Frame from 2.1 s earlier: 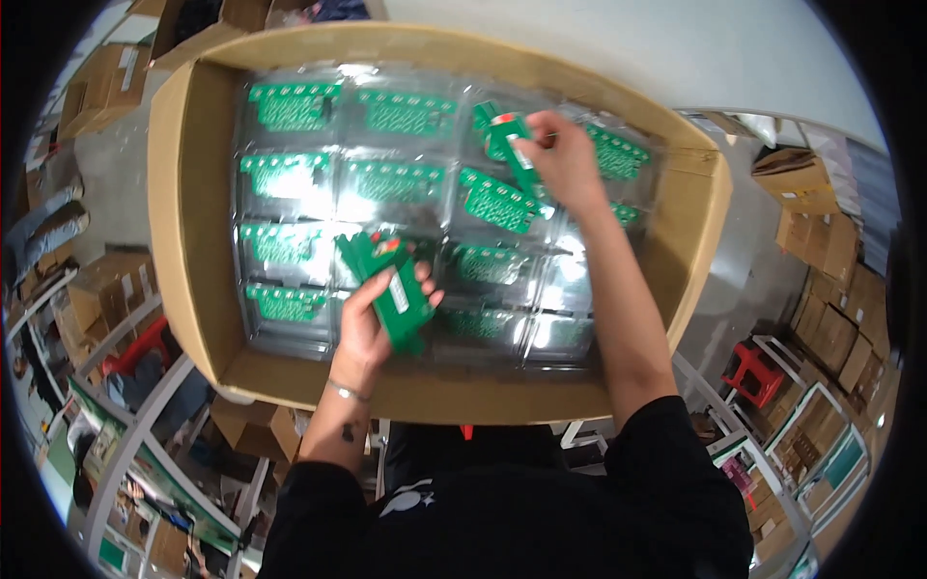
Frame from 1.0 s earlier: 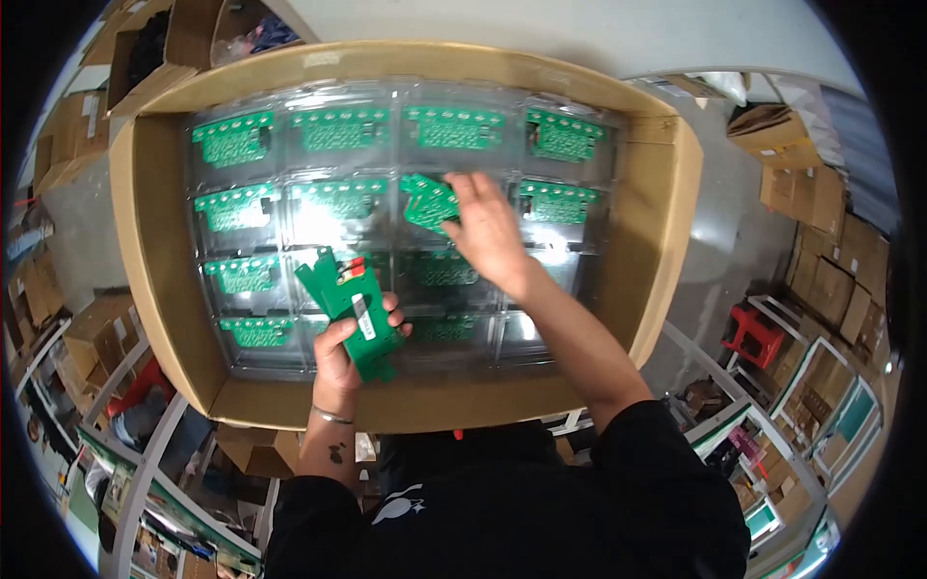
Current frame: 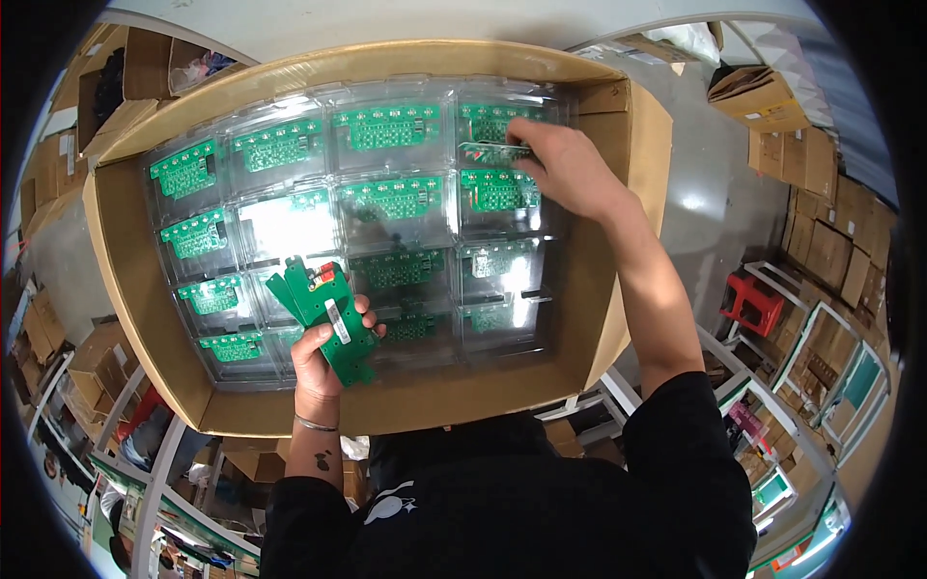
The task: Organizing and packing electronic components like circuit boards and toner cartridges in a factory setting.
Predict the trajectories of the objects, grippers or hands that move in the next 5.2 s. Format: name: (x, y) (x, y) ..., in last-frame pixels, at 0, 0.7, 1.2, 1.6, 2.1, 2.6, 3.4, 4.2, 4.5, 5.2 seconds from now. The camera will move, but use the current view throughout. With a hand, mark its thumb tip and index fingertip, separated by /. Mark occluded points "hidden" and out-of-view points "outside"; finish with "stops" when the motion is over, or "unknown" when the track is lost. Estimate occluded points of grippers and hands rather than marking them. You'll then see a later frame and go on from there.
stack of green circuit boards: (326, 317) (334, 307) (237, 360) (184, 426) (176, 437) (173, 439) (184, 452) (301, 481) (595, 519) (641, 534)
small bunch of green circuit boards: (495, 151) (469, 206) hidden hidden hidden hidden hidden hidden hidden hidden
small bunch of green circuit boards: (184, 169) (184, 169) (184, 169) (180, 169) (176, 184) (189, 255) (238, 341) hidden hidden hidden
left hand: (325, 328)/(348, 277) (360, 310)/(362, 262) (262, 365)/(286, 299) (206, 444)/(218, 376) (203, 455)/(202, 393) (200, 456)/(198, 402) (208, 468)/(207, 415) (304, 451)/(314, 388) (561, 505)/(603, 444) (633, 509)/(623, 509)
right hand: (531, 170)/(521, 147) (475, 240)/(484, 208) (262, 348)/(273, 318) (197, 160)/(197, 139) (196, 189)/(199, 169) (215, 264)/(207, 246) (261, 349)/(237, 323) (338, 503)/(379, 473) (584, 552)/(632, 518) (635, 542)/(660, 528)

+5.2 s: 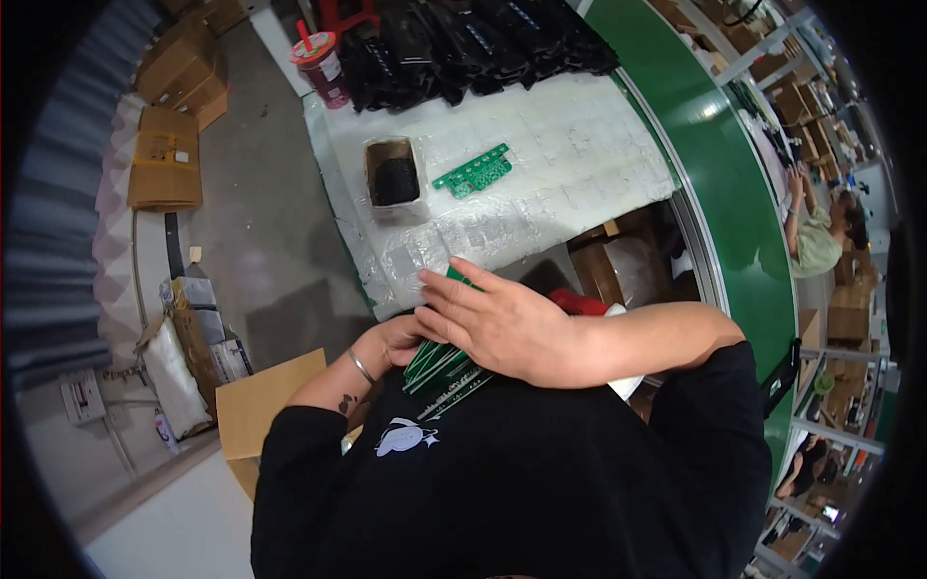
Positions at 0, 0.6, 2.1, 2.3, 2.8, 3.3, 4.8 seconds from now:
stack of green circuit boards: (442, 355) (499, 158) (482, 123) (481, 124) (479, 121) (479, 121) hidden
single green circuit board: (474, 171) hidden (488, 182) (506, 150) (496, 149) (483, 182) hidden
clear plastic compartment tray: (358, 504) (358, 504) (358, 504) (358, 504) (358, 504) (358, 504) (352, 527)
left hand: (445, 327)/(471, 315) (479, 137)/(520, 162) (484, 181)/(488, 186) (491, 159)/(486, 166) (489, 166)/(476, 175) (461, 258)/(465, 255) (453, 572)/(452, 566)
right hand: (475, 342)/(426, 312) (547, 168)/(474, 140) (502, 137)/(511, 121) (508, 134)/(510, 123) (528, 169)/(530, 133) (546, 139)/(552, 108) (383, 487)/(378, 491)

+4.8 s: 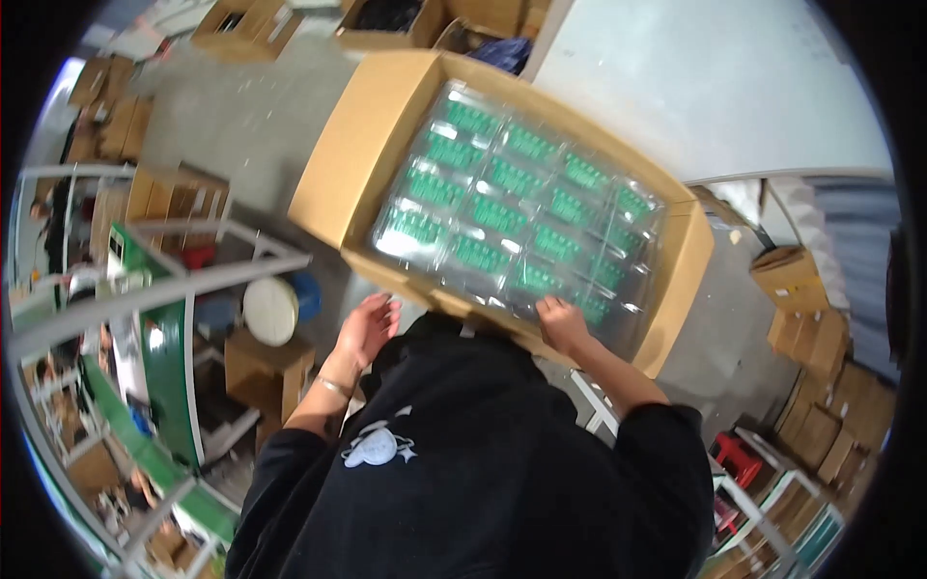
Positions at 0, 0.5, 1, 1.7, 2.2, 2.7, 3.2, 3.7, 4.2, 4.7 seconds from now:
clear plastic compartment tray: (521, 210) (569, 80) (647, 60) (617, 113) stops
stack of green circuit boards: hidden hidden hidden (528, 141) (527, 153) (575, 213) (530, 174) (514, 178) (505, 226) (491, 256)
stack of green circuit boards: hidden hidden hidden (585, 170) (577, 178) (626, 198) (624, 232) (621, 242) (595, 273) (548, 236)
left hand: (386, 301)/(391, 300) (407, 214)/(413, 214) (413, 259)/(419, 259) (477, 240)/(479, 246) (516, 150)/(524, 140) (566, 212)/(575, 202) (520, 178)/(525, 161) (496, 191)/(508, 172) (483, 234)/(497, 213) (472, 264)/(486, 247)
right hand: (546, 320)/(545, 310) (721, 168)/(717, 153) (788, 100)/(771, 85) (607, 216)/(609, 201) (580, 187)/(584, 175) (624, 215)/(631, 194) (623, 250)/(628, 236) (619, 266)/(625, 252) (596, 296)/(601, 275) (551, 249)/(552, 241)

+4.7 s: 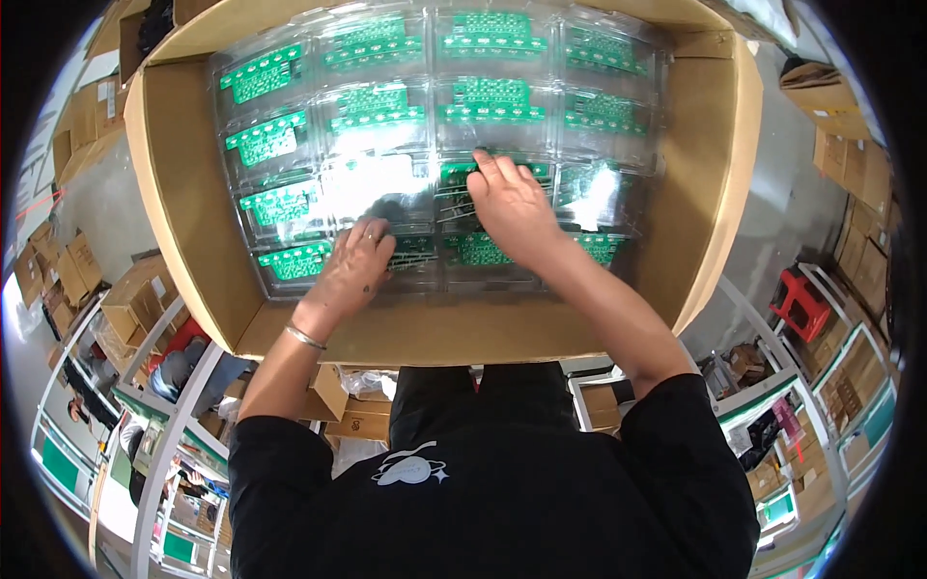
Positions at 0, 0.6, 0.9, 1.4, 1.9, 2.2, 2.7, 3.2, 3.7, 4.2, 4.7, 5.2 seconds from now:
stack of green circuit boards: (401, 255) (423, 278) (502, 264) (506, 279) (300, 269) (310, 273) (307, 268) (302, 287) (275, 300) (312, 355) (640, 510) (699, 472)
stack of green circuit boards: (466, 197) (591, 256) (575, 266) (588, 258) (270, 209) (272, 224) (269, 153) (293, 60) (271, 80) (351, 431) (613, 541) (700, 479)
left hand: (387, 269)/(391, 240) (404, 301)/(414, 268) (496, 267)/(503, 250) (486, 303)/(496, 276) (299, 287)/(303, 262) (315, 285)/(315, 259) (319, 296)/(316, 265) (316, 311)/(306, 277) (298, 325)/(301, 274) (286, 328)/(326, 309) (664, 494)/(667, 481) (703, 471)/(701, 464)
right hand: (493, 194)/(489, 179) (606, 266)/(603, 235) (606, 281)/(595, 254) (603, 275)/(599, 246) (292, 220)/(287, 187) (302, 240)/(279, 203) (296, 163)/(279, 131) (317, 69)/(285, 46) (289, 89)/(260, 63) (383, 430)/(313, 407) (625, 538)/(649, 546) (691, 487)/(693, 474)

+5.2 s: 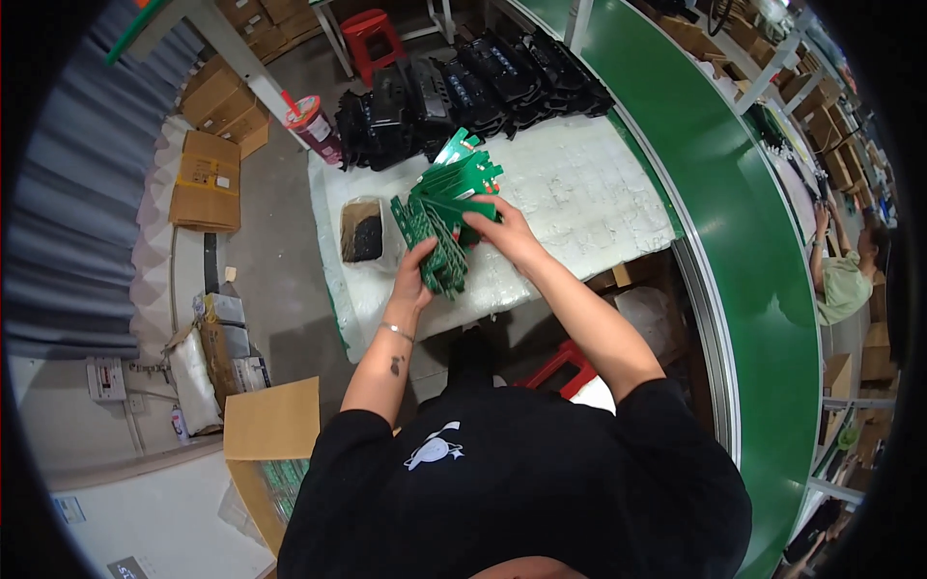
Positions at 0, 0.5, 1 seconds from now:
stack of green circuit boards: (432, 243) (445, 226) (440, 287)
stack of green circuit boards: (463, 191) (466, 189) (457, 209)
left hand: (428, 236)/(441, 223) (445, 203)/(455, 204) (433, 260)/(447, 266)
right hand: (468, 218)/(476, 197) (467, 205)/(481, 165) (559, 236)/(554, 208)

